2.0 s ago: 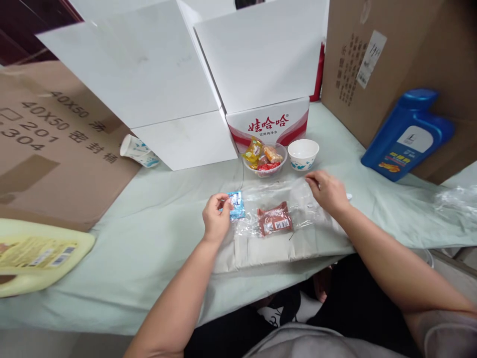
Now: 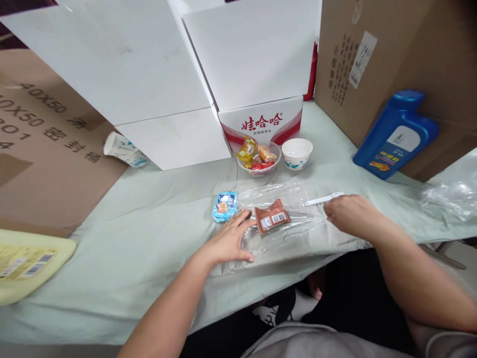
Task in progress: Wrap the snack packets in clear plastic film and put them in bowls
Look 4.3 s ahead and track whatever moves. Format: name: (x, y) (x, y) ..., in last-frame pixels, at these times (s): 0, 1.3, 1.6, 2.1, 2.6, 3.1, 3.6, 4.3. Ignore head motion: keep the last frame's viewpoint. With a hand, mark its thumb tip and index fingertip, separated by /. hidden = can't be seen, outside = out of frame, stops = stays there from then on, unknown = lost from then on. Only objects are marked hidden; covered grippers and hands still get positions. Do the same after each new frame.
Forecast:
red-brown snack packet: (272, 217) (253, 159) (256, 156) stops
clear plastic film: (279, 225) (271, 225) (270, 224) (270, 229) (283, 233) (267, 234) (271, 232) (275, 223)
blue snack packets: (225, 206) (225, 206) (224, 202) (206, 207) stops
left hand: (251, 260)/(257, 224) (250, 260)/(250, 251) (235, 218)/(240, 206) (228, 207)/(224, 203) (243, 213)/(238, 213) (237, 209)/(230, 201) (243, 214)/(246, 211) (258, 283)/(268, 251)
right hand: (331, 214)/(330, 218) (256, 165)/(249, 154) (261, 231)/(254, 210) (263, 281)/(253, 247) (328, 189)/(328, 191) (308, 229)/(297, 223) (308, 213)/(304, 219) (313, 211)/(300, 184)

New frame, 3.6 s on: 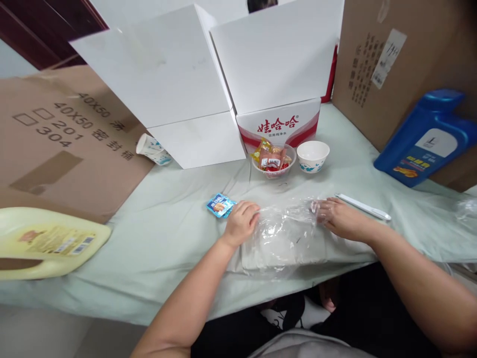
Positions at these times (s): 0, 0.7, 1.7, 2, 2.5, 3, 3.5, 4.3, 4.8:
clear plastic film: (283, 234) (288, 225) (292, 219) (292, 219) (291, 220) (289, 223) (290, 220) stops
left hand: (256, 214)/(258, 211) (270, 284)/(280, 253) (263, 224)/(254, 218) (256, 220)/(251, 220) (257, 211)/(257, 210) (251, 208)/(252, 205) (258, 210)/(255, 209) (253, 208)/(254, 204) (264, 225)/(273, 228)
right hand: (322, 217)/(318, 224) (329, 215)/(315, 187) (333, 208)/(332, 200) (332, 210)/(333, 207) (331, 211)/(332, 208) (328, 211)/(329, 206) (328, 210)/(328, 205) (331, 208)/(335, 202) (318, 209)/(313, 204)

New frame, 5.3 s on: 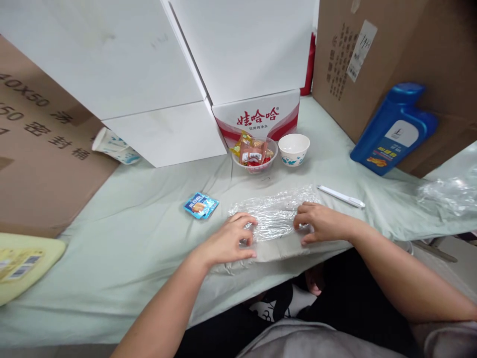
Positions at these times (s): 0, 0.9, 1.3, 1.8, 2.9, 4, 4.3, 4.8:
clear plastic film: (276, 215) (270, 212) (272, 214) (274, 219) (245, 208) (290, 237) (290, 229) (285, 225)
left hand: (256, 254)/(251, 250) (233, 213)/(231, 214) (229, 210)/(229, 205) (267, 240)/(268, 221) (255, 224)/(257, 218) (285, 275)/(296, 249) (282, 264)/(288, 247) (265, 236)/(257, 221)
right hand: (301, 244)/(297, 232) (306, 198)/(305, 198) (310, 204)/(311, 197) (313, 223)/(309, 216) (303, 238)/(301, 243) (277, 217)/(282, 209) (281, 202)/(289, 206) (287, 194)/(296, 199)

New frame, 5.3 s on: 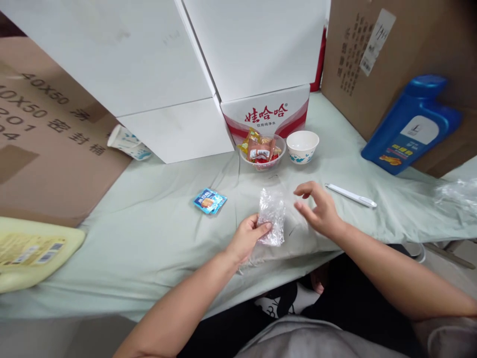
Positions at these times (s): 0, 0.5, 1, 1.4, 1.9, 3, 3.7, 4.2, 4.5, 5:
clear plastic film: (271, 216) (265, 227) (271, 226) (273, 231) (301, 135) (304, 143) stops
blue snack packets: (210, 202) (210, 202) (210, 202) (210, 202) (210, 202) (263, 211) (274, 213) (278, 210) (279, 209) (273, 213)
clear plastic film: hidden hidden hidden hidden hidden (265, 211) (272, 211) (276, 208) (278, 207) (272, 209)
white pen-shaped cutter: (351, 196) (351, 196) (351, 196) (351, 196) (351, 196) (299, 196) (294, 202) (304, 206) (350, 199) (356, 201)
left hand: (275, 224)/(272, 221) (264, 215)/(263, 212) (270, 225)/(272, 218) (272, 222)/(269, 221) (262, 222)/(265, 219) (263, 229)/(262, 205) (253, 206)/(254, 202) (262, 222)/(268, 216) (262, 221)/(267, 216) (271, 226)/(270, 213)
right hand: (292, 205)/(293, 196) (275, 251)/(265, 251) (277, 220)/(279, 214) (274, 221)/(277, 221) (312, 126)/(312, 129) (302, 199)/(298, 194) (285, 207)/(287, 200) (306, 205)/(300, 205) (302, 203)/(299, 196) (283, 208)/(276, 202)

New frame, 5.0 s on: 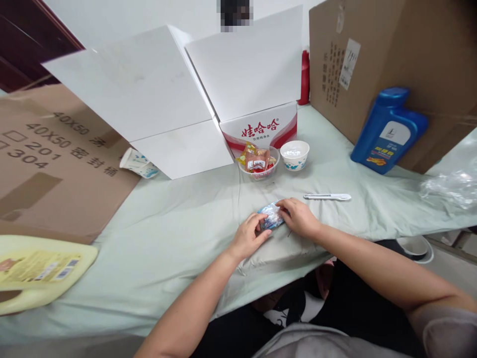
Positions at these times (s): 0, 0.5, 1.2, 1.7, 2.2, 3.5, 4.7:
clear plastic film: (271, 215) (259, 216) (262, 207) (263, 211) (262, 212) (264, 212) (284, 234)
left hand: (270, 231)/(269, 218) (258, 216)/(259, 219) (238, 207)/(232, 207) (229, 208)/(225, 208) (238, 211)/(240, 210) (252, 236)/(260, 243) (282, 247)/(283, 225)
right hand: (280, 212)/(274, 208) (274, 225)/(268, 210) (296, 187)/(301, 193) (309, 206)/(308, 199) (292, 202)/(289, 202) (279, 220)/(270, 214) (307, 234)/(305, 228)

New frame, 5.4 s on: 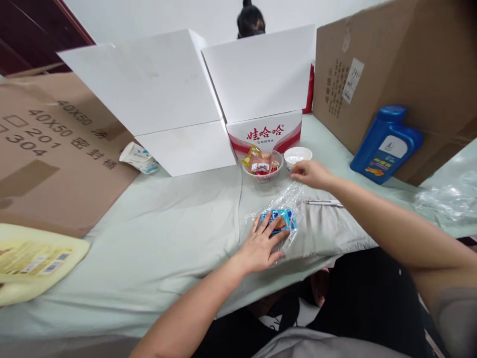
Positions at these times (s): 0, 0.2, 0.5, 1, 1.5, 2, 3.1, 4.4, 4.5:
blue snack packets: (279, 220) (277, 221) (274, 218) (274, 218) (274, 218) (274, 218) (285, 228) (279, 156) (278, 159)
clear plastic film: (277, 211) (274, 226) (285, 239) (288, 226) (284, 224) (286, 227) (279, 234) (276, 228) (276, 228)
left hand: (283, 254)/(289, 232) (281, 256)/(283, 226) (265, 229)/(257, 211) (284, 253)/(286, 234) (283, 253)/(285, 235) (277, 242)/(276, 232) (277, 218)/(282, 217) (276, 156)/(277, 156) (276, 162)/(276, 158)
right hand: (291, 177)/(290, 176) (300, 233)/(288, 229) (347, 243)/(348, 241) (272, 189)/(268, 188) (266, 192)/(263, 188) (326, 264)/(307, 225) (290, 252)/(288, 211) (291, 246)/(285, 217) (292, 246)/(285, 217)

